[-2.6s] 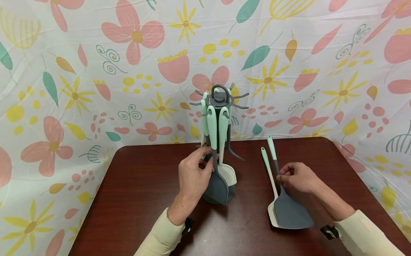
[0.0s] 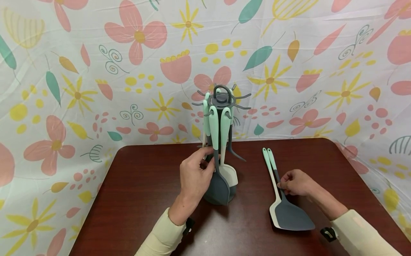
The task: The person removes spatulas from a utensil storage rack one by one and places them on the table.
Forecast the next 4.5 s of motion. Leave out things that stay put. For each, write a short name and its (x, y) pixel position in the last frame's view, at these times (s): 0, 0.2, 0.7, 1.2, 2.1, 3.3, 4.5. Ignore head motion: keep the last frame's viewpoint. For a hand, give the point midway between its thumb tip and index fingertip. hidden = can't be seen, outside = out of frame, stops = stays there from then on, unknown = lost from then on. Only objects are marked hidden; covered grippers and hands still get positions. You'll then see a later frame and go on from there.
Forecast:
right hand: (287, 185) (287, 185) (288, 184) (282, 174) (268, 152) (246, 141) (238, 136)

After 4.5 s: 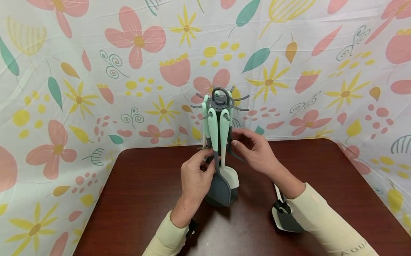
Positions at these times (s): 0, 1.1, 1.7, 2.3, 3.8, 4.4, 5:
gray spatula with mint handle: (230, 149) (230, 148) (230, 147) (231, 145) (247, 148) (257, 150) (264, 155)
right hand: (238, 138) (236, 137) (236, 136) (238, 134) (253, 138) (263, 141) (270, 145)

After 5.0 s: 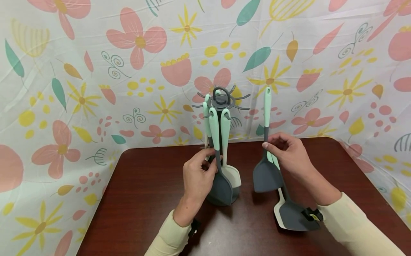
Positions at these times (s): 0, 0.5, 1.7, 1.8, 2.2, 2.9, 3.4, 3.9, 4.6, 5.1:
gray spatula with mint handle: (266, 154) (271, 159) (281, 172) (281, 173) (283, 179) (288, 186) (289, 190) (289, 193) stops
right hand: (271, 144) (276, 146) (286, 156) (287, 157) (287, 162) (291, 171) (292, 175) (292, 180) stops

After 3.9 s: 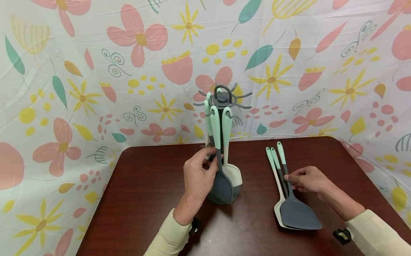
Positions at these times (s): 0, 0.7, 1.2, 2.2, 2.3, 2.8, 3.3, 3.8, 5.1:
gray spatula with mint handle: (291, 193) (289, 194) (290, 194) (289, 194) (290, 194) (290, 195) (284, 179) stops
right hand: (293, 179) (292, 181) (293, 182) (292, 182) (292, 182) (295, 179) (294, 176) (285, 167) (254, 156)

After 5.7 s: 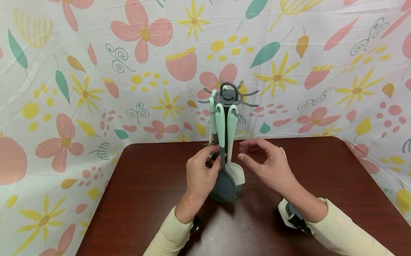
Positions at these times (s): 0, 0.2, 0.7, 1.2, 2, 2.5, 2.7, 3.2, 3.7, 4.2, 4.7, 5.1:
white spatula with mint handle: (229, 158) (229, 158) (229, 158) (229, 158) (229, 158) (230, 158) (230, 158) (232, 158) (233, 158) (234, 157) (236, 158) (238, 159)
right hand: (246, 151) (244, 151) (238, 152) (237, 152) (237, 151) (237, 151) (237, 152) (239, 152) (240, 153) (241, 154) (243, 155) (245, 156)

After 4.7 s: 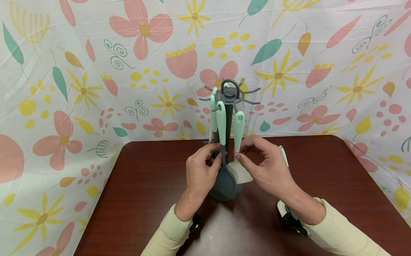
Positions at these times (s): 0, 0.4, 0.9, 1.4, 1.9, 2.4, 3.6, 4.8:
white spatula with mint handle: (236, 156) (239, 158) (249, 160) (262, 162) (272, 164) (280, 166) (298, 175) (298, 184)
right hand: (243, 154) (246, 155) (257, 155) (270, 153) (279, 150) (288, 149) (304, 153) (301, 164)

